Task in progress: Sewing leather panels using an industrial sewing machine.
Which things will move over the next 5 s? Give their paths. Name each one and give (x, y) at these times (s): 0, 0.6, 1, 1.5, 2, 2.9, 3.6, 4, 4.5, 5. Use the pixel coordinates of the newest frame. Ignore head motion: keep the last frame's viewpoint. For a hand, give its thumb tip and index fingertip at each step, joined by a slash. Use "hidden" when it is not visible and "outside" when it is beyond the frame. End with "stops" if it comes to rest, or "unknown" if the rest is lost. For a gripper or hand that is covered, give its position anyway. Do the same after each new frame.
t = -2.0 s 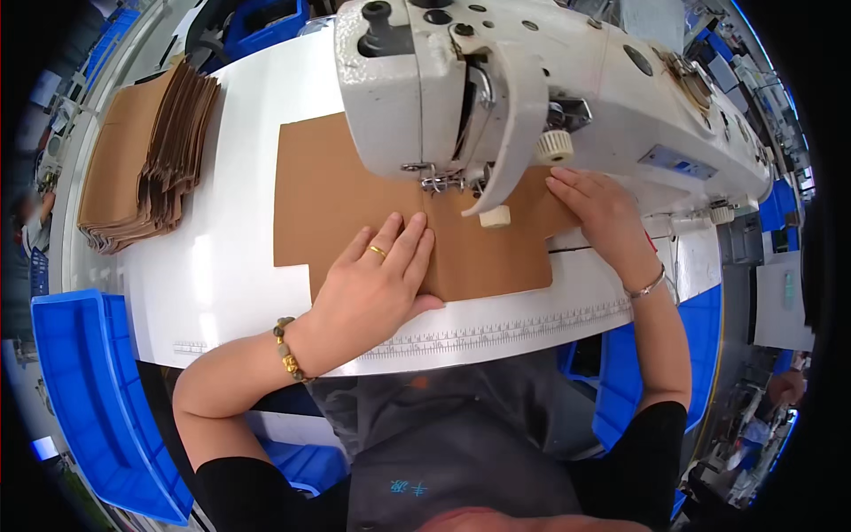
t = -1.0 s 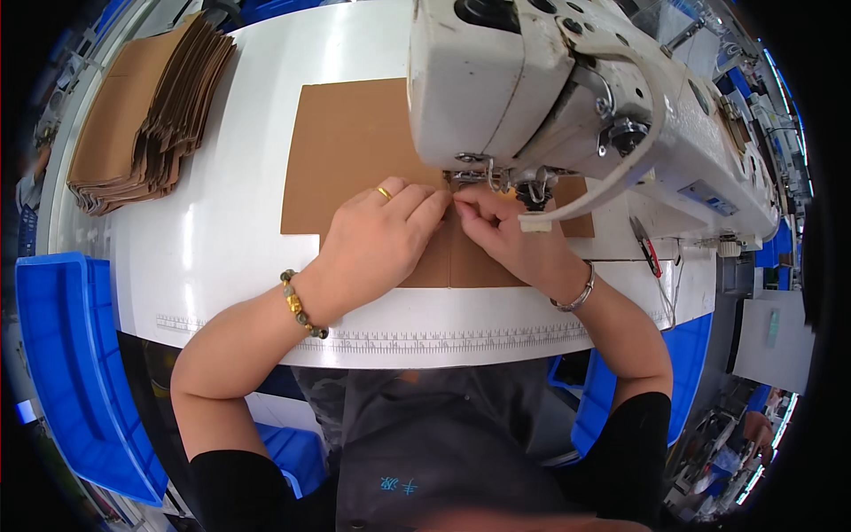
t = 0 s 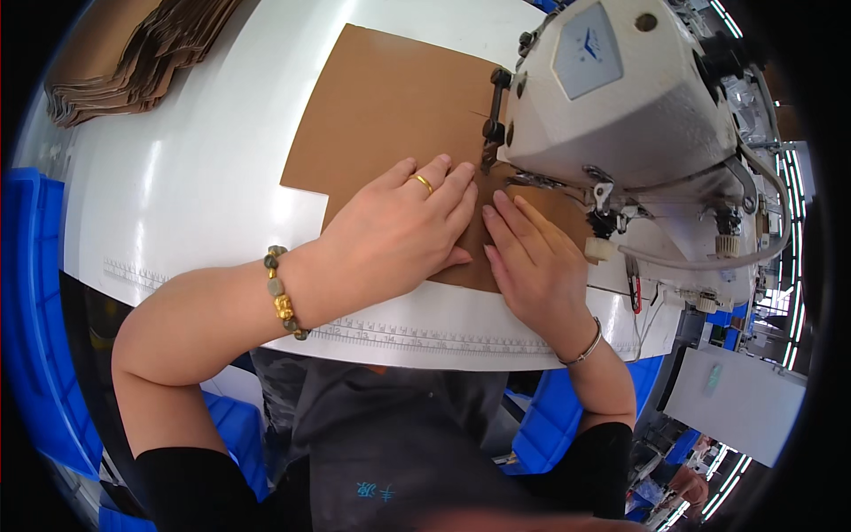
brown leather panel: (452, 162) (460, 161) (454, 162) (455, 163) (454, 163) (461, 167) (471, 184) (472, 182) (475, 178) (476, 175)
left hand: (453, 251)/(464, 187) (469, 252)/(480, 185) (462, 256)/(478, 189) (460, 260)/(476, 194) (458, 257)/(475, 193) (447, 259)/(474, 195) (437, 274)/(465, 196) (435, 270)/(454, 186) (439, 268)/(457, 185) (441, 262)/(456, 178)
right hand: (492, 249)/(488, 212) (720, 311)/(716, 297) (756, 288)/(751, 282) (750, 302)/(744, 287) (747, 305)/(741, 286) (728, 302)/(726, 291) (494, 214)/(506, 223) (469, 248)/(467, 222) (474, 239)/(472, 221) (477, 237)/(475, 218)

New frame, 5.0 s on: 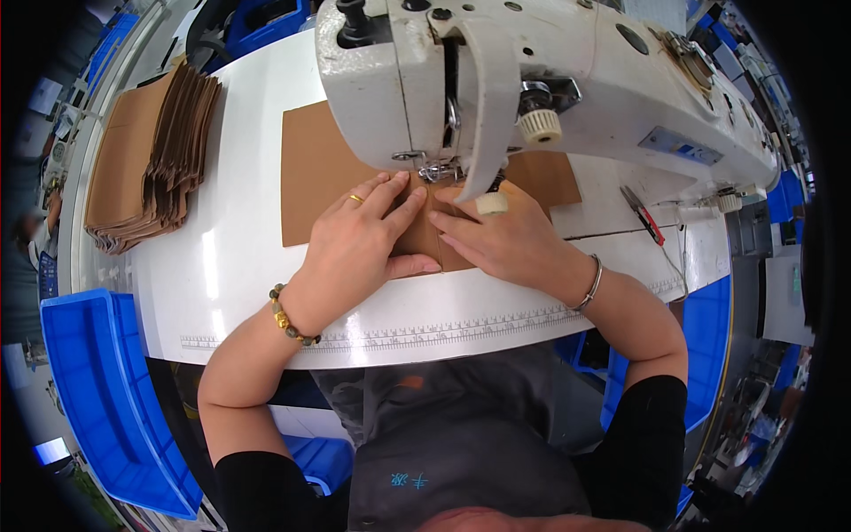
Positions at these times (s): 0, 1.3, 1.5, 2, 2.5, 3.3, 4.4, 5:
brown leather panel: (428, 184) (422, 190) (424, 188) (420, 182) (420, 181) (429, 316) (714, 373) (667, 341)
left hand: (430, 267)/(415, 193) (431, 261)/(414, 191) (431, 261)/(414, 192) (431, 257)/(412, 190) (432, 256)/(413, 186) (419, 401)/(412, 353) (363, 329)/(348, 292) (358, 327)/(344, 295)
right hand: (452, 234)/(442, 220) (454, 235)/(440, 213) (454, 233)/(440, 212) (454, 229)/(441, 210) (479, 191)/(478, 203) (454, 225)/(488, 202) (742, 363)/(745, 362) (692, 331)/(699, 330)

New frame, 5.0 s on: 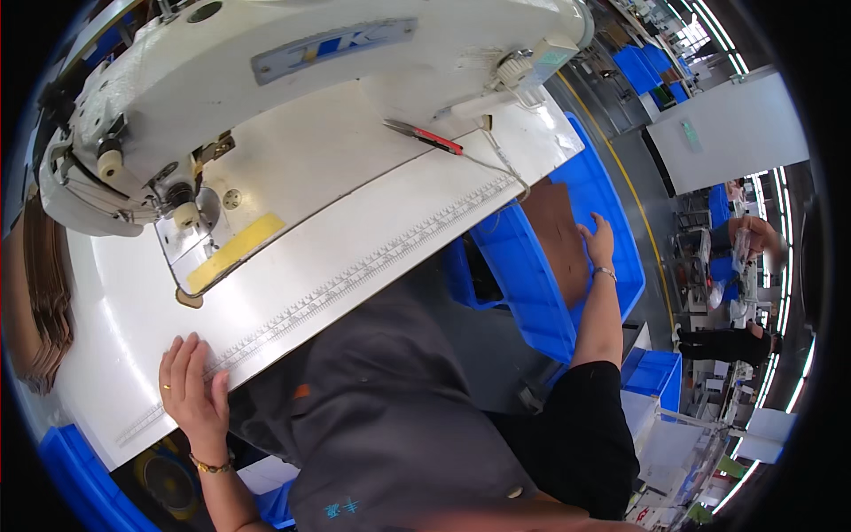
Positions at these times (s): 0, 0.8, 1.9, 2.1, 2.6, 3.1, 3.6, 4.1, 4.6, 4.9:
brown leather panel: (556, 239) (529, 225) (529, 225) (529, 225) hidden hidden hidden hidden hidden hidden
brown leather panel: hidden (14, 315) (108, 319) (132, 328) (204, 259) (210, 236) (207, 227) stops
left hand: (221, 369)/(196, 348) (30, 303)/(29, 302) (181, 341)/(175, 332) (217, 348)/(198, 320) (250, 338)/(220, 286) (264, 301)/(229, 250) (222, 270)/(210, 244) (212, 266)/(210, 230) (223, 274)/(213, 235) (220, 274)/(201, 232)
right hand: (580, 218)/(587, 213) (298, 288)/(302, 283) (238, 317)/(212, 309) (236, 298)/(214, 286) (342, 179)/(310, 175) (310, 166)/(289, 156) (238, 222)/(242, 218) (252, 246)/(235, 239) (262, 240)/(241, 231) (263, 242)/(240, 231)

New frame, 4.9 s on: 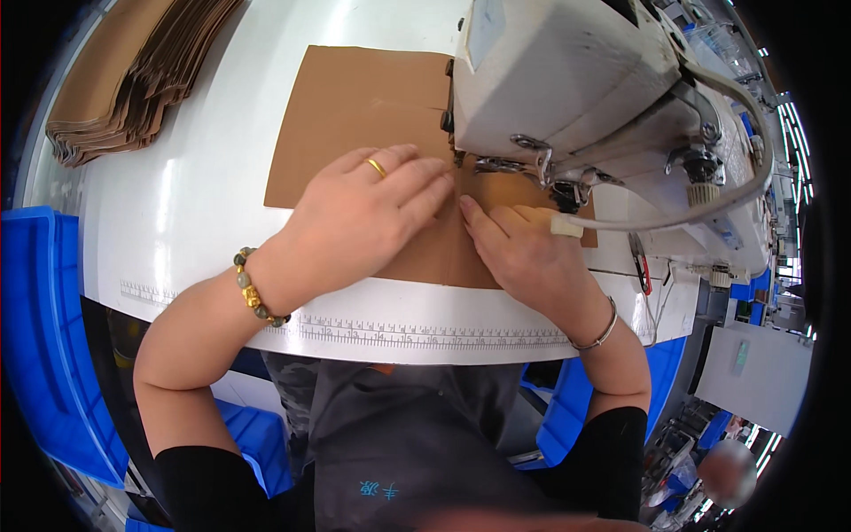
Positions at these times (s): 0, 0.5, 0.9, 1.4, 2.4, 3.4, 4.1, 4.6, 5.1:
left hand: (423, 227)/(441, 174) (438, 268)/(452, 179) (443, 261)/(455, 176) (443, 259)/(455, 175) (438, 259)/(455, 178) (441, 258)/(456, 177) (422, 168)/(411, 163) (408, 163)/(399, 162) (412, 171)/(404, 165)
right hand: (482, 233)/(472, 205) (603, 250)/(607, 232) (784, 254)/(778, 253) (771, 267)/(762, 254) (769, 268)/(762, 253) (765, 276)/(760, 255) (525, 236)/(509, 205) (471, 203)/(467, 182) (475, 210)/(485, 184)

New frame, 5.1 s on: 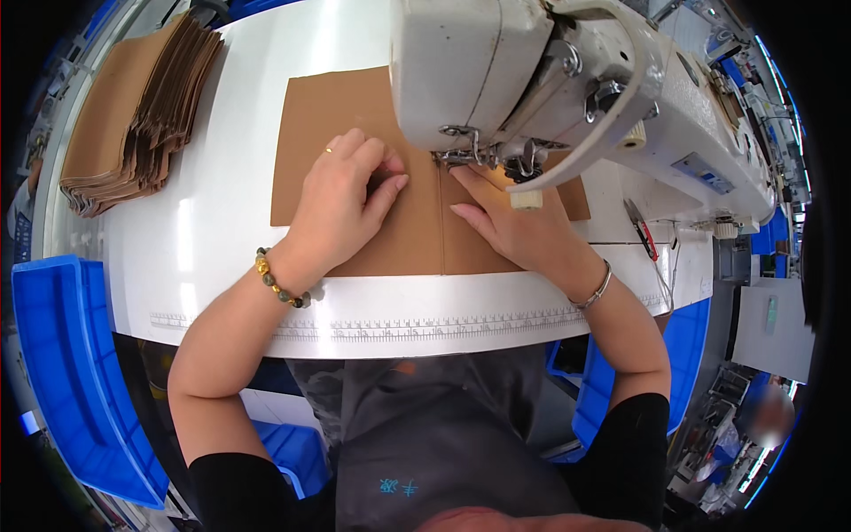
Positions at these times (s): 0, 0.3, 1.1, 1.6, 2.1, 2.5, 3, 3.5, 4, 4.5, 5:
left hand: (397, 178)/(389, 174) (394, 180)/(386, 173) (416, 218)/(412, 191) (431, 266)/(435, 195) (432, 263)/(432, 191) (433, 264)/(433, 190) (433, 261)/(435, 187) (433, 257)/(436, 182) stops
right hand: (465, 205)/(470, 179) (458, 200)/(464, 168) (459, 236)/(489, 185) (459, 238)/(501, 198) (461, 230)/(493, 187) (461, 228)/(493, 192) (462, 226)/(496, 190) (462, 221)/(483, 170) (468, 218)/(474, 155) (462, 217)/(481, 165) (462, 214)/(483, 174)

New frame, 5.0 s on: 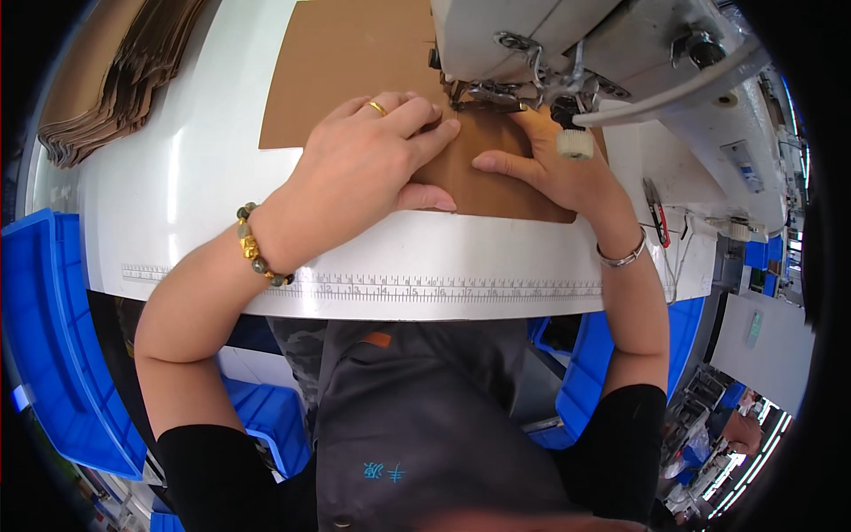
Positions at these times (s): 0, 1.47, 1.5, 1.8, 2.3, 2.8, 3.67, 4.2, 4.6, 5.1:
brown leather panel: (445, 109) (407, 239) (409, 242) (434, 262) (447, 243) (723, 352) (666, 355) stops
left hand: (440, 205)/(452, 122) (393, 372)/(398, 305) (394, 374)/(399, 308) (404, 388)/(420, 334) (413, 374)/(427, 336) (353, 279)/(358, 248) (325, 263)/(328, 224) (121, 62)/(111, 38) (145, 28)/(142, 25) (135, 31)/(135, 29)
right hand: (475, 165)/(500, 128) (502, 140)/(543, 138) (497, 142)/(541, 139) (465, 194)/(505, 150) (490, 240)/(526, 214) (721, 408)/(727, 414) (671, 324)/(677, 329) (465, 242)/(501, 243) (435, 239)/(480, 242) (423, 230)/(470, 236)

